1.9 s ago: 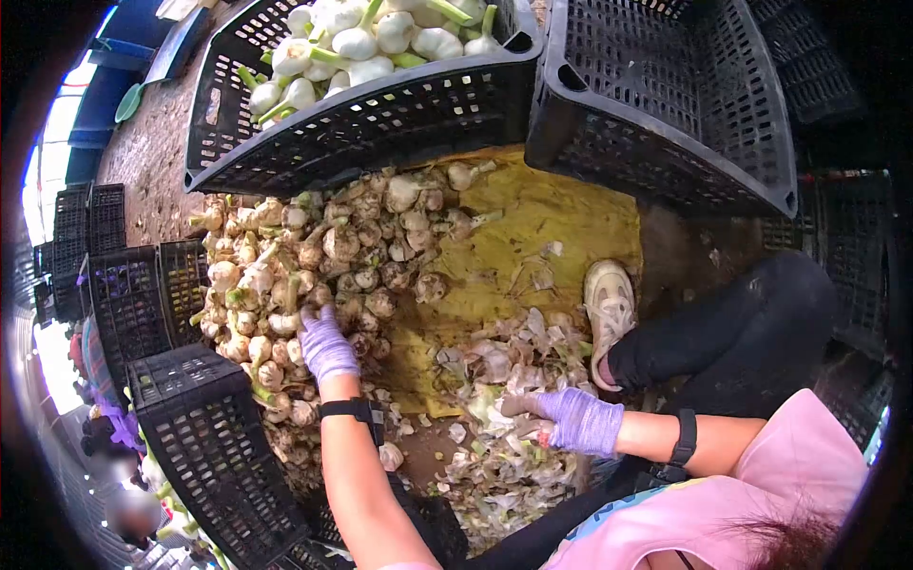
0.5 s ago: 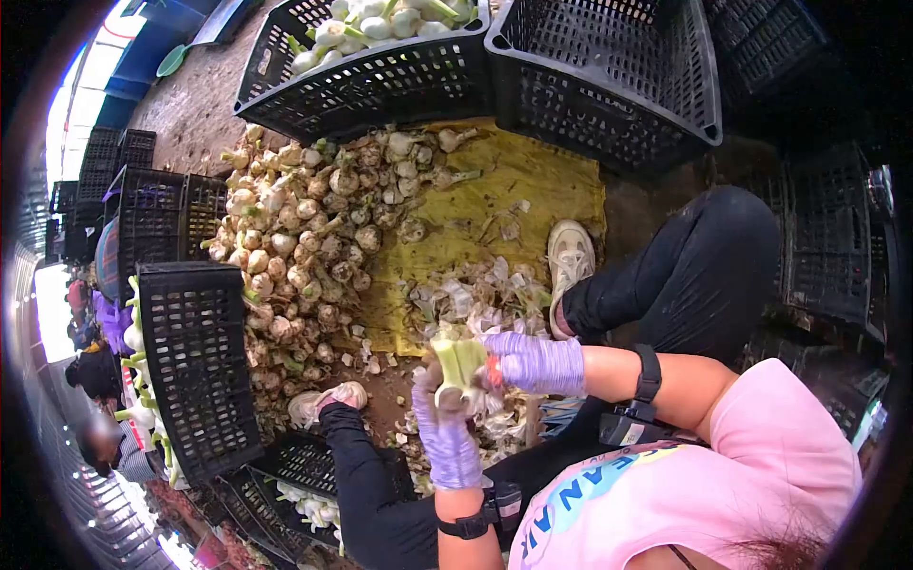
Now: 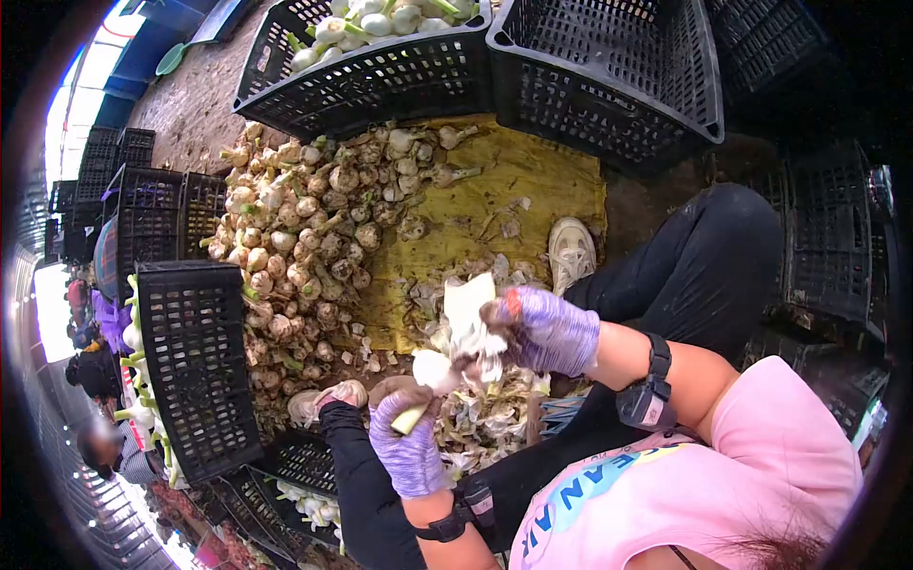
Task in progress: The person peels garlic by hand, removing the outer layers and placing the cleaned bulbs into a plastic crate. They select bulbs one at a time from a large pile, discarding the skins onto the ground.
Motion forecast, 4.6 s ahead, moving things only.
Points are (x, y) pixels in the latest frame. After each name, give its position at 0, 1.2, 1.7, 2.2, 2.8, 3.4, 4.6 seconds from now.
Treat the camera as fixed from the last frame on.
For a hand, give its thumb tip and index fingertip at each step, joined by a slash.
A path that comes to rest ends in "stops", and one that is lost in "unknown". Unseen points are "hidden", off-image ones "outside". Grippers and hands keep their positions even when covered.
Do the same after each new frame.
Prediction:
small knife with orange handle: (511, 305) (504, 337) (497, 394) (489, 409) (488, 385) (490, 420) (498, 357)
garlic bulb with pale stem: (432, 372) (431, 418) (441, 417) (429, 378) (448, 375) (436, 386) (316, 458)
left hand: (444, 404)/(420, 399) (428, 449)/(406, 436) (424, 425)/(427, 388) (423, 403)/(431, 378) (460, 394)/(451, 414) (416, 410)/(428, 406) (321, 474)/(318, 473)
right hand: (490, 310)/(460, 315) (476, 336)/(467, 321) (471, 409)/(454, 390) (472, 406)/(453, 354) (487, 385)/(491, 367) (467, 406)/(455, 362) (479, 362)/(487, 353)

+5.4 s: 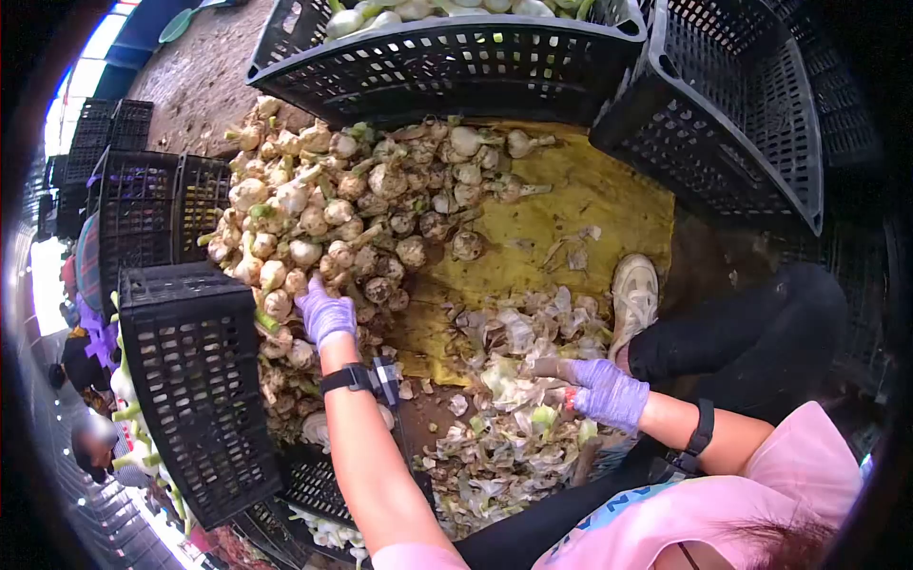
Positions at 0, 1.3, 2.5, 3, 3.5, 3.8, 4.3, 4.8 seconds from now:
small knife with orange handle: (566, 399) (597, 483) (621, 452) (608, 482) (586, 468) (694, 453) (647, 450) (582, 419)
garlic bulb with green stem: (317, 282) (560, 498) (563, 494) (550, 492) (570, 481) (485, 488) (559, 465) (461, 391)
left hand: (342, 303)/(316, 279) (507, 515)/(553, 458) (562, 536)/(547, 473) (552, 512)/(515, 503) (586, 503)/(585, 507) (474, 515)/(464, 485) (512, 470)/(523, 445) (443, 368)/(430, 361)
right hand: (559, 396)/(535, 375) (595, 491)/(577, 456) (600, 452)/(572, 436) (590, 486)/(581, 451) (587, 469)/(583, 444) (669, 478)/(624, 452) (625, 451)/(597, 433) (575, 413)/(554, 377)

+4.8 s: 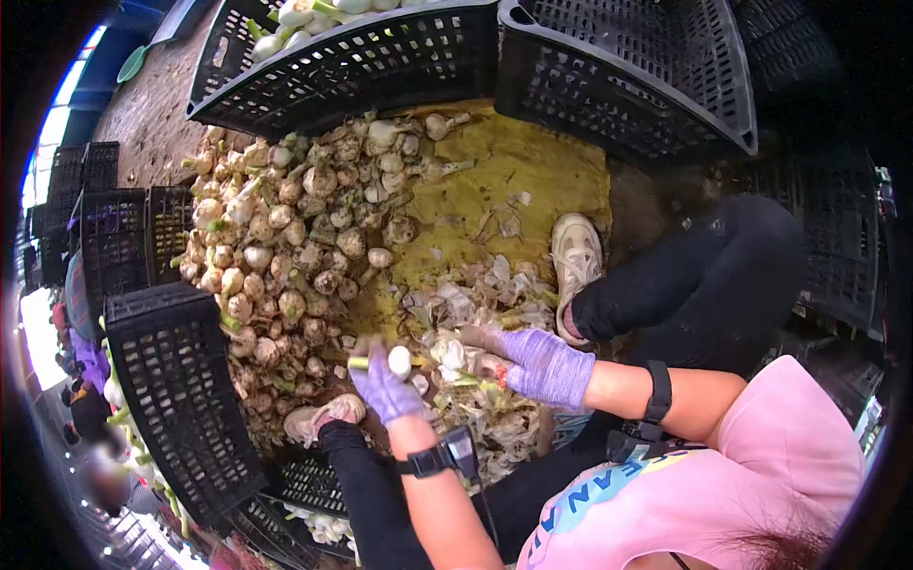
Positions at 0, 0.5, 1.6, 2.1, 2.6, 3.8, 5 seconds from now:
small knife with orange handle: (499, 373) (496, 358) (504, 339) (522, 420) (528, 414) (520, 425) (570, 342)
garlic bulb with green stem: (397, 362) (377, 266) (471, 360) (491, 483) (522, 471) (506, 482) (484, 491)
small garlic bulb: (379, 258) (393, 254) (471, 324) (488, 447) (491, 441) (481, 446) (450, 453)
left hand: (375, 340)/(366, 336) (395, 269)/(374, 258) (478, 333)/(461, 309) (511, 447)/(465, 444) (519, 455)/(453, 418) (440, 457)/(483, 416) (447, 473)/(428, 445)
right hand: (490, 367)/(464, 333) (481, 356)/(468, 320) (482, 327)/(479, 293) (485, 429)/(472, 396) (497, 427)/(487, 398) (506, 434)/(491, 417) (542, 340)/(507, 314)

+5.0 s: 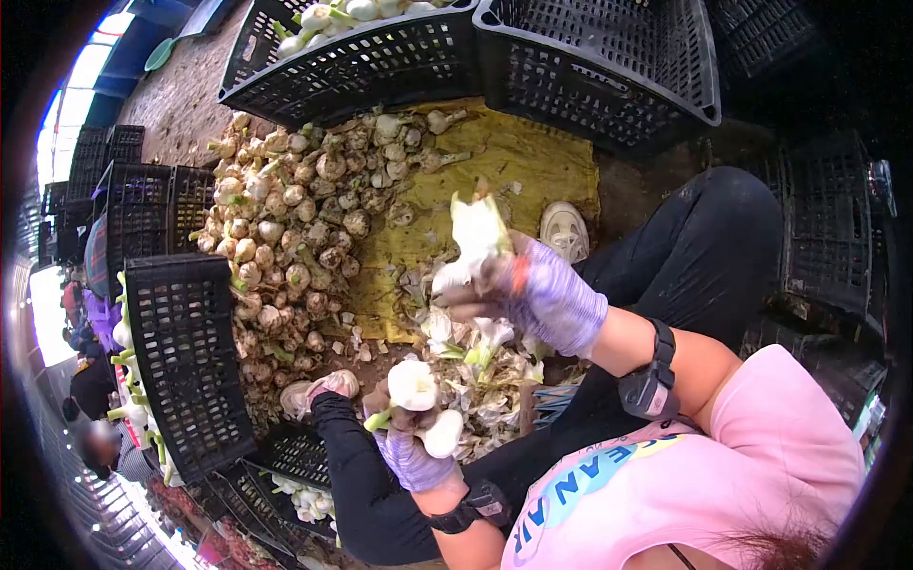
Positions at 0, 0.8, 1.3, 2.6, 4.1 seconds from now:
small knife with orange handle: (518, 275) (484, 373) (488, 368) (468, 318) (492, 361)
garlic bulb with green stem: (442, 433) (475, 419) (452, 428) hidden hidden
small garlic bulb: (411, 385) (445, 363) (422, 374) hidden hidden
garlic bulb with long green stem: hidden hidden hidden (301, 303) (453, 387)
left hand: (406, 405)/(396, 383) (421, 383)/(423, 386) (408, 394)/(396, 387) (310, 304)/(293, 301) (416, 391)/(417, 355)
right hand: (487, 265)/(465, 251) (469, 370)/(467, 349) (461, 377)/(457, 329) (447, 323)/(442, 296) (465, 371)/(448, 361)

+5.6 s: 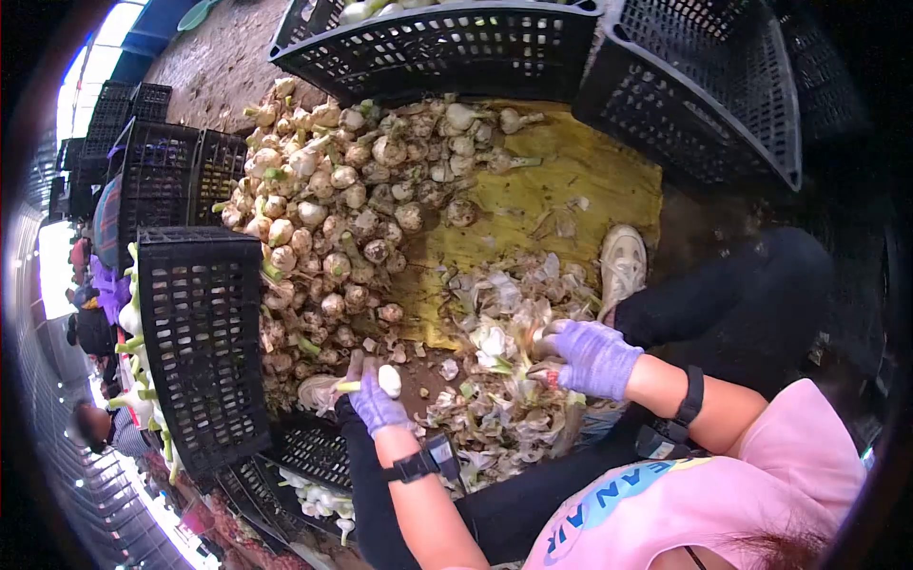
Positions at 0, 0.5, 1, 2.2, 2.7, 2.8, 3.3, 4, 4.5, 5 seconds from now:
small knife with orange handle: (549, 378) (545, 338) (555, 382) (581, 409) (562, 391) (572, 395) (588, 374) (603, 342) (559, 418) (582, 417)
garlic bulb with long green stem: (387, 380) (333, 303) (503, 411) (555, 470) (548, 457) (554, 468) (545, 467) (524, 485) (551, 469) (532, 482)
large garlic bulb: hidden hidden (481, 365) (538, 427) (541, 406) (549, 423) (543, 425) (537, 431) (526, 410) (541, 431)
left hand: (372, 364)/(357, 353) (348, 305)/(322, 298) (496, 380)/(450, 346) (569, 451)/(506, 411) (535, 429)/(512, 394) (557, 438)/(511, 402) (543, 440)/(516, 400) (524, 469)/(500, 459) (546, 445)/(533, 445) (521, 465)/(492, 442)
right hand: (550, 375)/(546, 348) (542, 334)/(534, 294) (533, 380)/(515, 348) (561, 423)/(559, 395) (555, 396)/(541, 357) (566, 413)/(539, 389) (572, 397)/(545, 399) (572, 339)/(550, 316) (551, 414)/(557, 380) (552, 424)/(539, 386)

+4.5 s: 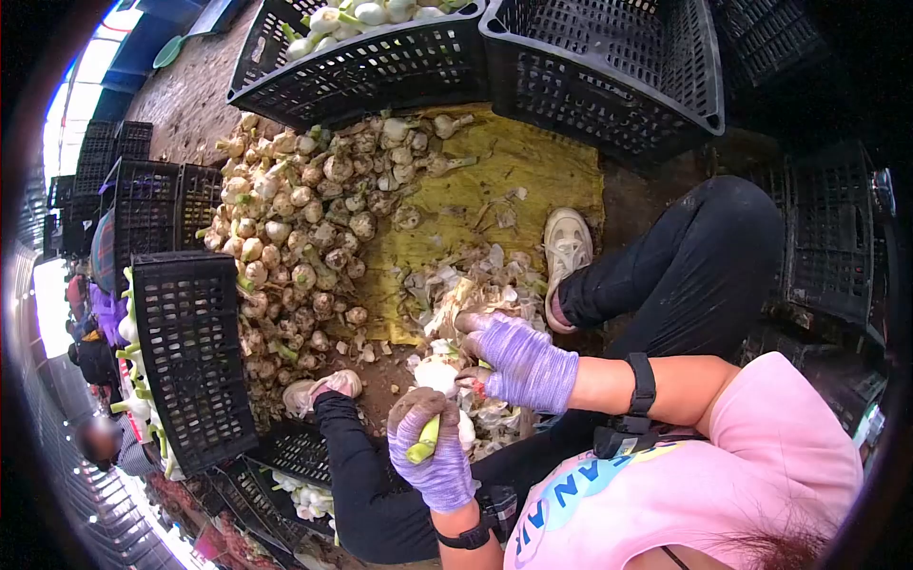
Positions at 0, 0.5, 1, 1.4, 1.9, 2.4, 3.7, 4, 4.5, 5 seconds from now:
small knife with orange handle: (476, 386) (489, 381) (483, 399) (480, 376) (492, 408) (489, 408) (494, 328) (494, 408) (487, 329) (477, 345)
garlic bulb with long green stem: (462, 432) (444, 444) (447, 441) (435, 450) (445, 456) (430, 465) (445, 440) (439, 440) (435, 436) (309, 526)
large garlic bulb: (437, 376) (448, 394) (438, 389) (429, 400) (449, 410) (436, 422) (447, 391) (435, 392) (437, 389) (286, 508)
left hand: (456, 408)/(439, 407) (425, 423)/(407, 407) (438, 423)/(414, 419) (405, 429)/(391, 425) (440, 440)/(417, 431) (397, 440)/(399, 439) (416, 413)/(409, 408) (402, 413)/(406, 406) (396, 407)/(407, 402) (279, 499)/(281, 493)
right hand: (467, 382)/(472, 351) (452, 385)/(449, 355) (464, 394)/(464, 368) (462, 374)/(464, 363) (482, 411)/(457, 381) (478, 411)/(468, 398) (459, 318)/(458, 304) (466, 422)/(430, 351) (457, 333)/(453, 324) (452, 346)/(457, 326)

